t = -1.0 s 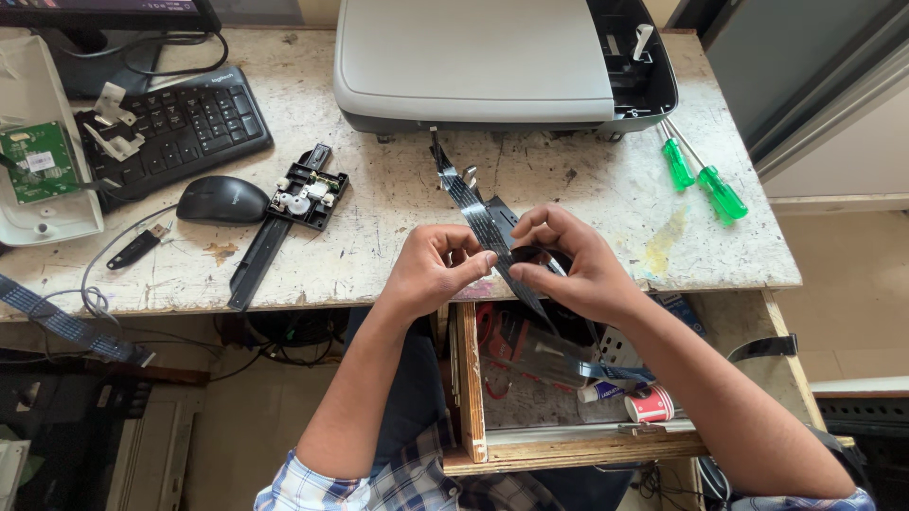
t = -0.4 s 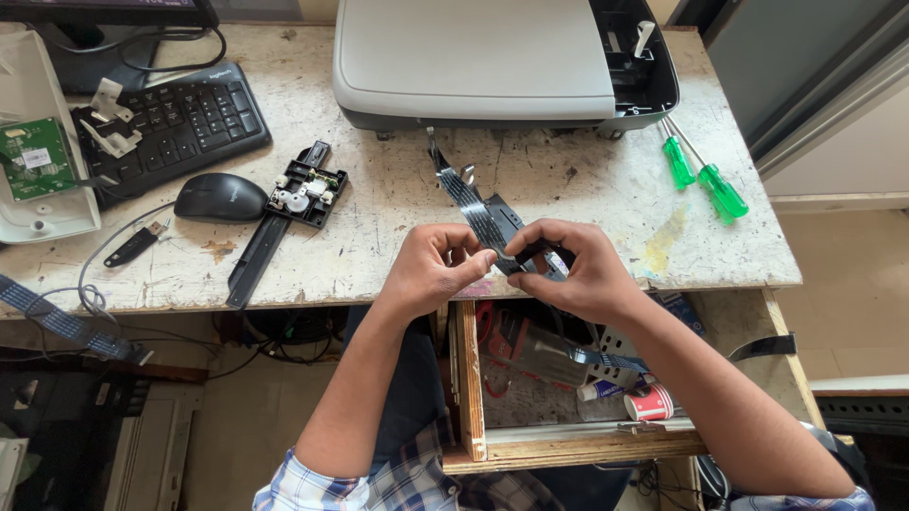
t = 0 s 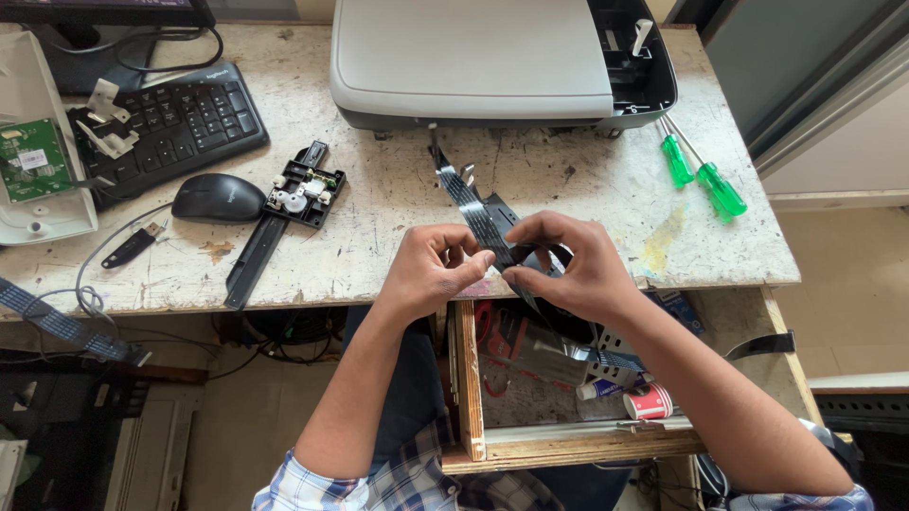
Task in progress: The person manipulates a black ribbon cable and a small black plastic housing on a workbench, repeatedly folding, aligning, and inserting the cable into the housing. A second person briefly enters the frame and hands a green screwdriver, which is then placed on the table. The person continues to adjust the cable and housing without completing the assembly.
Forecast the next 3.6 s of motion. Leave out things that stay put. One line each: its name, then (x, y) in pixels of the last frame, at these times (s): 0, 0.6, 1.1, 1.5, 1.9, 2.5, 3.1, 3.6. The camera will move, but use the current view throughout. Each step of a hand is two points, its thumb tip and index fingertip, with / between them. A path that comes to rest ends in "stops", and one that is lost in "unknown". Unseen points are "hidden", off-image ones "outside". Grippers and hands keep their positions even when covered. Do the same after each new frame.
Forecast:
left hand: (491, 258)/(472, 269) (489, 257)/(470, 265) (492, 260)/(472, 271) (491, 262)/(473, 273) (487, 258)/(473, 266) (474, 252)/(468, 261) (469, 263)/(465, 268) (472, 253)/(475, 253)
right hand: (507, 275)/(510, 244) (520, 253)/(515, 239) (507, 273)/(510, 246) (497, 277)/(505, 255) (510, 275)/(515, 233) (530, 244)/(510, 252) (533, 266)/(516, 262) (524, 268)/(513, 272)

